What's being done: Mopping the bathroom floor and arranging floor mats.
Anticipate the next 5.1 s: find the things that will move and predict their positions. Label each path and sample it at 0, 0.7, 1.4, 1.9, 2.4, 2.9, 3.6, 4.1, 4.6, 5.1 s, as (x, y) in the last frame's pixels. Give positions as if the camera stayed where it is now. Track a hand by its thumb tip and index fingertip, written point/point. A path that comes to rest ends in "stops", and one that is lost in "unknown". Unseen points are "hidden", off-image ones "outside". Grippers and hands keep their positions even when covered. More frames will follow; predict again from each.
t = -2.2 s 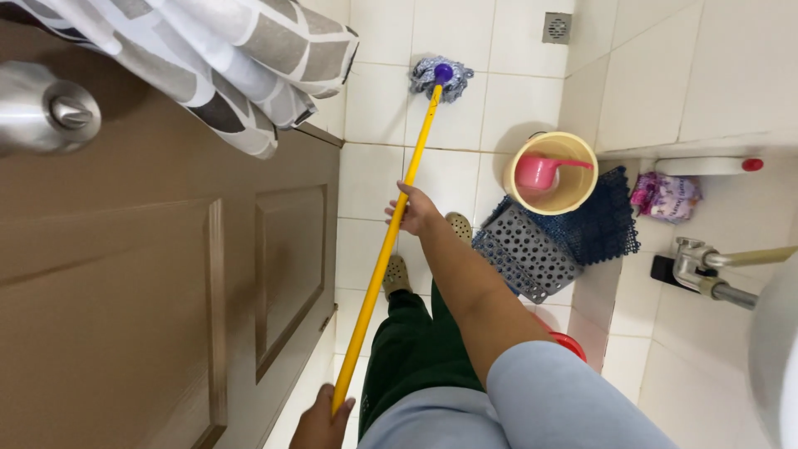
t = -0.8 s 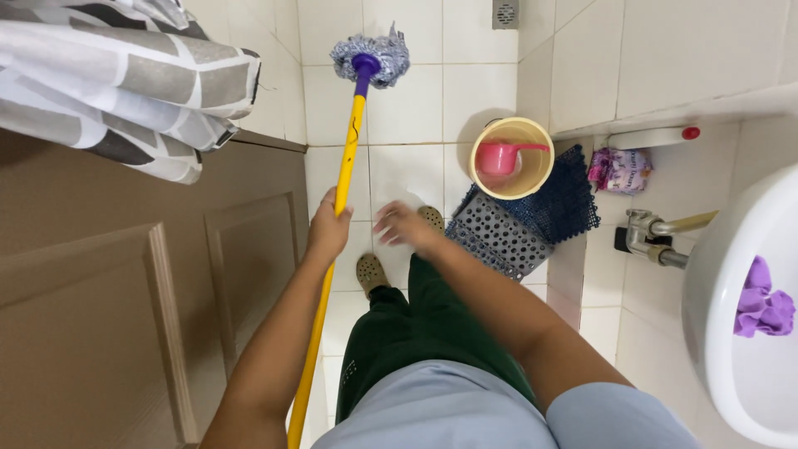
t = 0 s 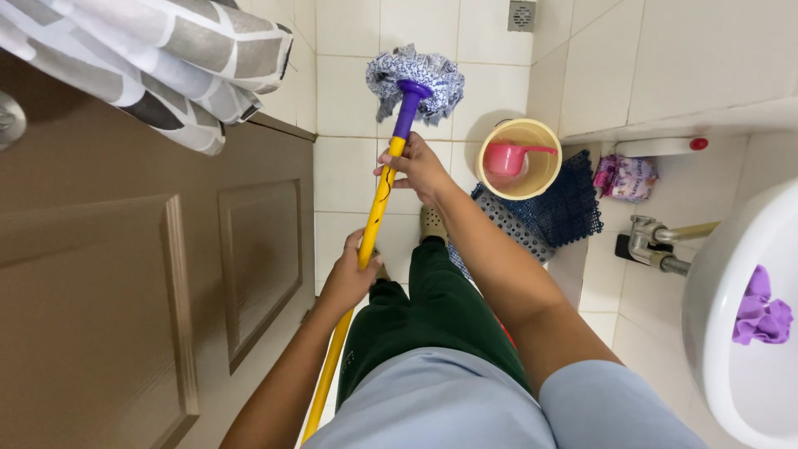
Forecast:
mop with yellow handle: (368, 243) (356, 264) (358, 273) (362, 274) (357, 283) (352, 294) (339, 297) (336, 294) (340, 289) (349, 278)
left hand: (378, 258)/(363, 232) (378, 186)/(377, 203) (389, 215)/(381, 226) (381, 223)/(375, 238) (385, 228)/(376, 239) (384, 230)/(376, 244) (372, 232)/(366, 244) (369, 225)/(363, 237) (371, 211)/(365, 228) (386, 206)/(376, 225)
right hand: (383, 157)/(391, 144) (372, 170)/(381, 150) (486, 137)/(449, 132) (499, 109)/(509, 59) (500, 117)/(527, 50) (510, 98)/(505, 88) (465, 132)/(465, 112) (441, 147)/(435, 130) (455, 130)/(458, 125) (489, 107)/(491, 106)

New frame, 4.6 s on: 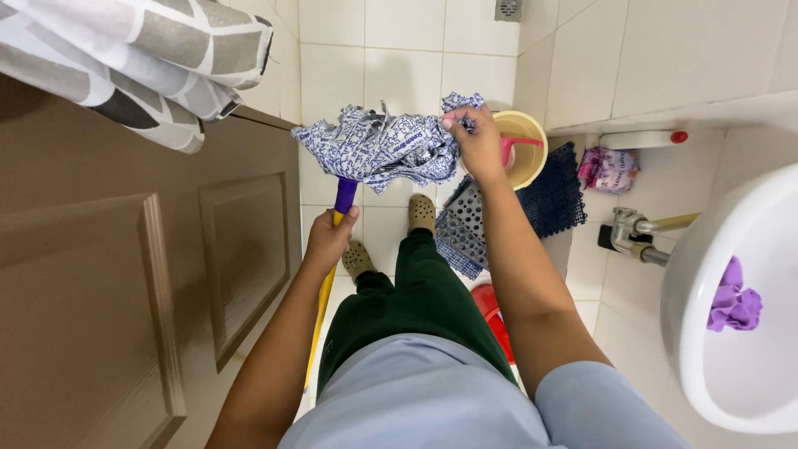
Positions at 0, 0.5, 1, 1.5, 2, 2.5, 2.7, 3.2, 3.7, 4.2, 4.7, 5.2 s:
mop with yellow handle: (327, 287) (336, 276) (332, 281) (332, 275) (333, 279) (334, 288) (333, 289) (343, 259) (375, 234) (396, 203) (388, 160) (428, 39)
left hand: (357, 208)/(352, 225) (372, 203)/(362, 222) (363, 201)/(356, 220) (352, 198)/(345, 218) (357, 201)/(352, 220) (368, 208)/(358, 229) (363, 206)/(356, 225) (370, 173)/(365, 185) (404, 195)/(369, 160) (369, 279)/(352, 274) (378, 174)/(374, 167) (446, 80)/(454, 47)
right hand: (442, 125)/(444, 120) (475, 102)/(477, 101) (529, 95)/(529, 99) (478, 139)/(476, 138) (495, 99)/(493, 81) (395, 123)/(398, 118) (391, 121)/(395, 121) (373, 228)/(372, 213) (383, 194)/(375, 194) (410, 151)/(411, 152) (402, 165)/(398, 145) (424, 29)/outside

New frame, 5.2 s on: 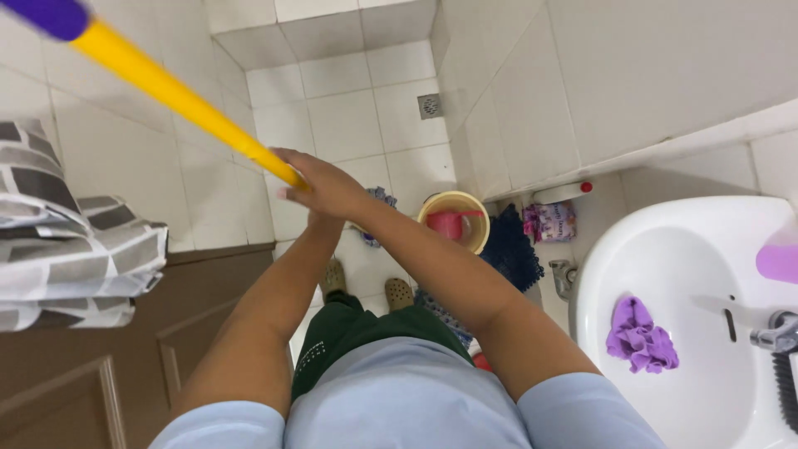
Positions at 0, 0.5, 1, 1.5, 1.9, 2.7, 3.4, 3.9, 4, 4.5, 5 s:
mop with yellow handle: (305, 187) (328, 124) (365, 65) (380, 13) (397, 85) (331, 10) (274, 70) (265, 77) (264, 74) (259, 78) (269, 108)
left hand: (343, 203)/(344, 178) (339, 148)/(327, 121) (372, 64)/(380, 69) (405, 21)/(404, 13) (410, 58)/(410, 44) (365, 35)/(370, 35) (269, 58)/(267, 57) (237, 52)/(235, 59) (234, 46)/(231, 55) (222, 46)/(218, 54) (223, 87)/(220, 95)
right hand: (277, 196)/(272, 151) (304, 85)/(314, 77) (349, 31)/(354, 22) outside unknown

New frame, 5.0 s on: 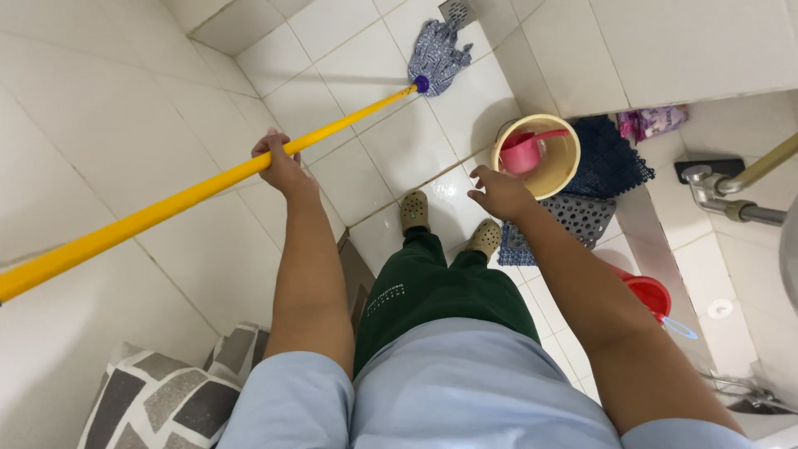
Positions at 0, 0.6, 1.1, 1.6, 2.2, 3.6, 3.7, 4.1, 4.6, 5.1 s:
mop with yellow handle: (327, 131) (331, 128) (336, 126) (352, 103) (374, 110) (371, 80) (374, 73) (406, 114) (348, 64) (308, 125)
left hand: (270, 131)/(271, 141) (307, 136)/(288, 146) (307, 132)/(292, 130) (302, 79)/(314, 97) outside/(293, 20) (283, 90)/(300, 121) (211, 53)/(247, 99) (121, 50)/(176, 111) outside/(26, 253) (89, 236)/(60, 286)
right hand: (471, 193)/(475, 176) (478, 196)/(483, 180) (484, 210)/(489, 195) (493, 228)/(497, 215) (457, 220)/(456, 190) (367, 86)/(359, 67) (350, 90)/(342, 68) (397, 133)/(387, 123) (336, 79)/(327, 60) (296, 144)/(279, 134)

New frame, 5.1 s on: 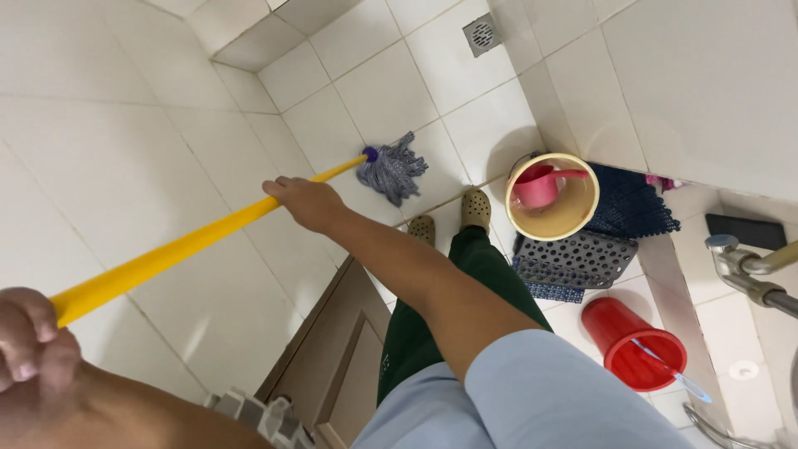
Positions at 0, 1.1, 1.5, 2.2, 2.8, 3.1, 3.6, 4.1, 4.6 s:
mop with yellow handle: (293, 191) (218, 153) (329, 98) (308, 182) (446, 232) (506, 260) (686, 322) (792, 225) (592, 218)
left hand: (56, 333)/(28, 379) outside/(12, 386) (66, 276)/(126, 263) outside/(32, 336) (235, 366)/(279, 337) (554, 196)/(493, 273) outside outside (462, 245)/(442, 221)
right hand: (287, 198)/(270, 188) (182, 163)/(177, 162) (339, 102)/(323, 91) (287, 176)/(284, 173) (433, 204)/(430, 198) (474, 229)/(482, 215) (615, 284)/(625, 276) (739, 237)/(766, 230) (654, 213)/(688, 219)

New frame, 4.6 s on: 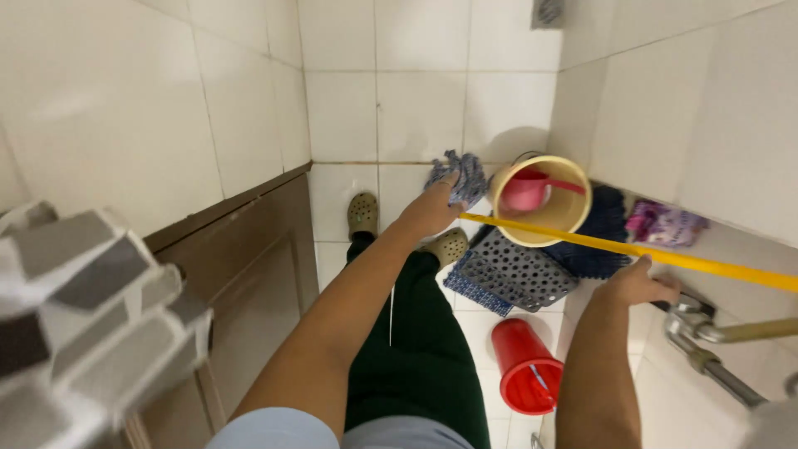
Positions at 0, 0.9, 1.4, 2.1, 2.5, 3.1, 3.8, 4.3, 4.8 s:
mop with yellow handle: (580, 241) (566, 212) (566, 212) (566, 212) (566, 212) (566, 212) hidden hidden hidden
small dark scrap of debris: hidden hidden (414, 178) (473, 448) outside outside outside outside outside
left hand: (465, 205)/(453, 171) (386, 146)/(388, 134) (403, 188)/(410, 175) (466, 443)/(472, 429) outside outside outside outside outside
right hand: (644, 258)/(670, 276) (404, 152)/(404, 133) (412, 179)/(414, 170) outside/(474, 447) outside outside outside outside outside

